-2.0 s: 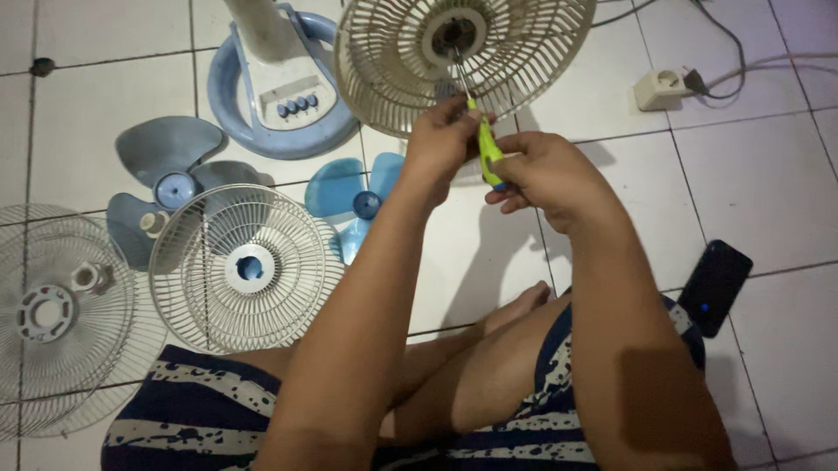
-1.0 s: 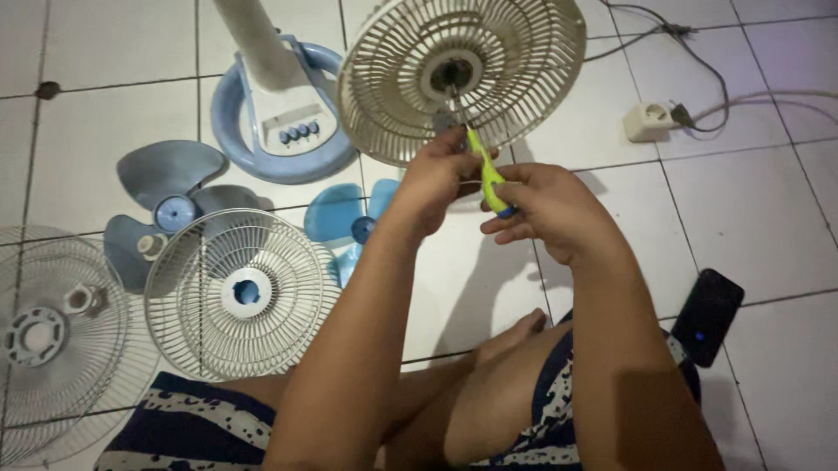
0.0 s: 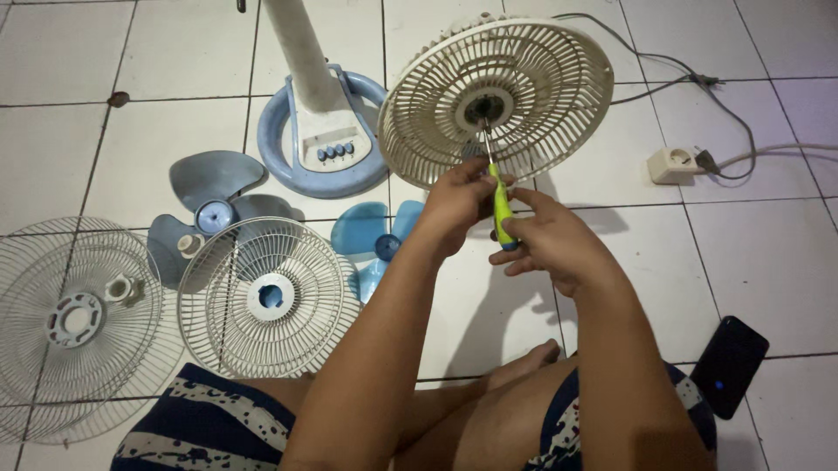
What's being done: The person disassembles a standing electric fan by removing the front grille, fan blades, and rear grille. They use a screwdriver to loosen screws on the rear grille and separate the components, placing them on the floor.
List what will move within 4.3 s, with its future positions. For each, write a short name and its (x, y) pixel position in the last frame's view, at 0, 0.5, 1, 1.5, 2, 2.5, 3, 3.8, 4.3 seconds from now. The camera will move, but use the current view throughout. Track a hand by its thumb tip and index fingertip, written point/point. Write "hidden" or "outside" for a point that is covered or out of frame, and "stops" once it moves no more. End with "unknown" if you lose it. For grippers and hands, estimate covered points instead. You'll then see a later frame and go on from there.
yellow-green screwdriver: (499, 194) (498, 191) (493, 204) (491, 212) (462, 227) (426, 247) (422, 253) (428, 219) (615, 193)
left hand: (496, 176)/(500, 161) (494, 174)/(498, 159) (487, 135)/(491, 140) (486, 139)/(491, 146) (442, 170)/(449, 173) (388, 199)/(399, 198) (369, 212)/(377, 207) (411, 220)/(422, 220) (469, 244)/(475, 237)
right hand: (497, 223)/(512, 193) (495, 233)/(512, 194) (473, 253)/(499, 222) (467, 258)/(493, 241) (464, 288)/(477, 261) (440, 297)/(441, 266) (440, 290)/(439, 270) (423, 227)/(426, 215) (569, 197)/(571, 198)

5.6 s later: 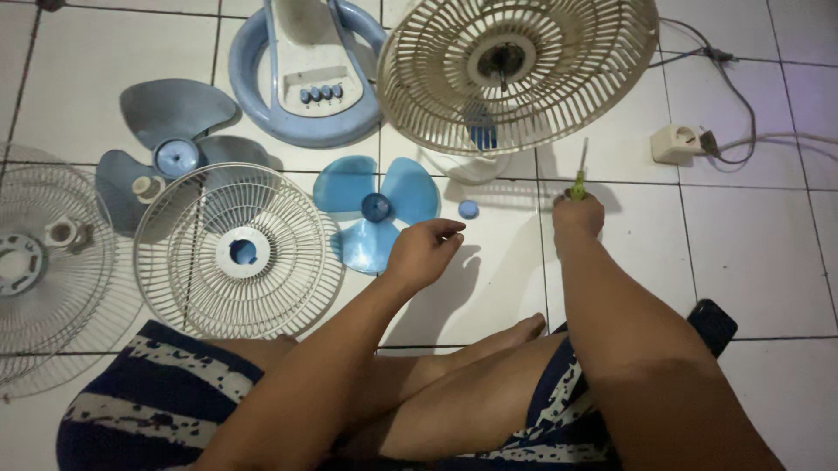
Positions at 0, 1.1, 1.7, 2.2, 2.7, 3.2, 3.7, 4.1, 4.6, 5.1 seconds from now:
yellow-green screwdriver: (579, 183) (581, 124) (590, 125) (590, 131) (563, 144) (559, 150) (573, 153) (593, 148) (581, 161) (516, 176)
cream plastic rear fan grille: (503, 62) (499, 52) (501, 56) (502, 61) (492, 63) (492, 60) (501, 57) (505, 66) (496, 75) (393, 97)
left hand: (458, 241)/(459, 229) (399, 85)/(375, 62) (392, 87)/(384, 59) (391, 92)/(386, 63) (385, 102)/(381, 70) (374, 57)/(427, 69) (383, 43)/(445, 62) (353, 76)/(429, 73) (378, 112)/(405, 98) (282, 93)/(294, 100)
right hand: (562, 198)/(568, 198) (545, 125)/(550, 125) (550, 127)/(552, 132) (545, 130)/(552, 130) (530, 130)/(533, 134) (526, 137)/(524, 133) (533, 140)/(533, 145) (548, 134)/(549, 136) (543, 146)/(544, 147) (472, 183)/(477, 181)

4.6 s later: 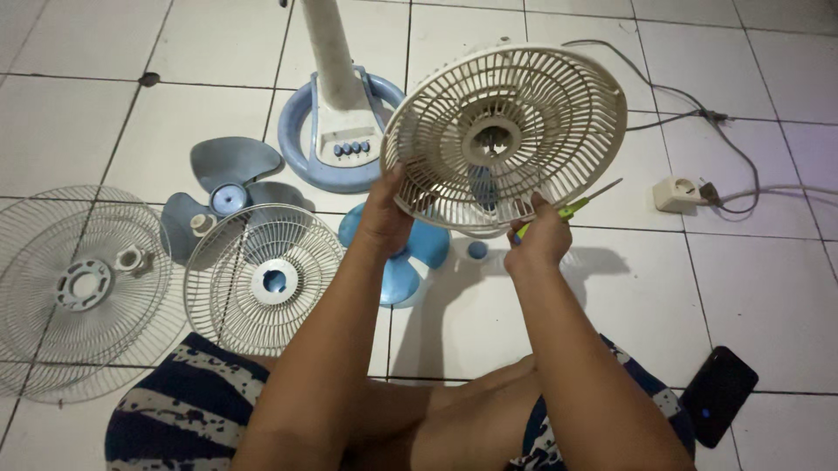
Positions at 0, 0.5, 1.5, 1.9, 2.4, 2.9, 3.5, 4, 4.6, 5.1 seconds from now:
yellow-green screwdriver: (571, 209) (512, 220) (455, 232) (438, 211) (454, 189) (472, 196) (480, 227) (445, 225) (388, 251) (379, 269)
cream plastic rear fan grille: (494, 140) (404, 163) (335, 209) (334, 250) (342, 222) (371, 272) (422, 309) (388, 306) (309, 308) (294, 320)
white front fan grille with blue center: (274, 281) (274, 281) (274, 281) (274, 281) (274, 281) (274, 281) (262, 273) (228, 251) (189, 236) (188, 227)
left hand: (397, 167)/(419, 157) (322, 152)/(330, 158) (217, 205)/(227, 216) (222, 225)/(241, 232) (261, 208)/(242, 201) (281, 247)/(283, 274) (309, 322)/(309, 316) (274, 292)/(274, 290) (231, 273)/(221, 267) (199, 258)/(187, 255)
right hand: (537, 196)/(539, 198) (473, 225)/(479, 224) (425, 241)/(429, 237) (423, 232)/(431, 235) (429, 207)/(436, 206) (464, 229)/(474, 230) (479, 254)/(487, 247) (445, 251)/(455, 246) (383, 275)/(391, 274) (372, 297)/(377, 296)

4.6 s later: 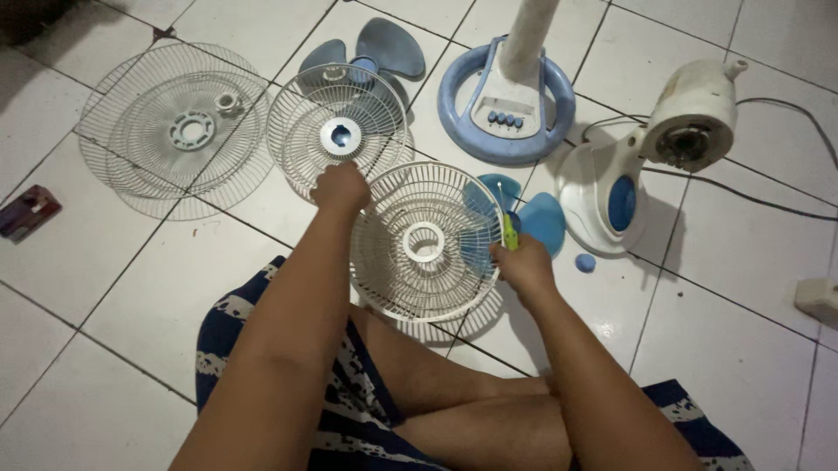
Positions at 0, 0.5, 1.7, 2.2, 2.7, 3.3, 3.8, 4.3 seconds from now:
yellow-green screwdriver: (508, 226) (490, 240) (384, 177) (409, 159) (459, 189) (475, 174) (498, 166) (584, 208)
cream plastic rear fan grille: (424, 242) (404, 247) (390, 242) stops
white front fan grille with blue center: (340, 136) (343, 127) (346, 110) stops
left hand: (360, 183)/(353, 175) (343, 157)/(333, 152) (351, 155)/(342, 157) (409, 151)/(410, 167) (464, 165)/(461, 177) (477, 164)/(480, 162) (501, 184)/(494, 148) (530, 58)/(524, 55)
right hand: (494, 247)/(500, 250) (472, 262)/(475, 264) (379, 200)/(386, 195) (418, 181)/(440, 155) (421, 173)/(436, 145) (520, 149)/(536, 120) (508, 169)/(495, 163) (595, 194)/(575, 194)

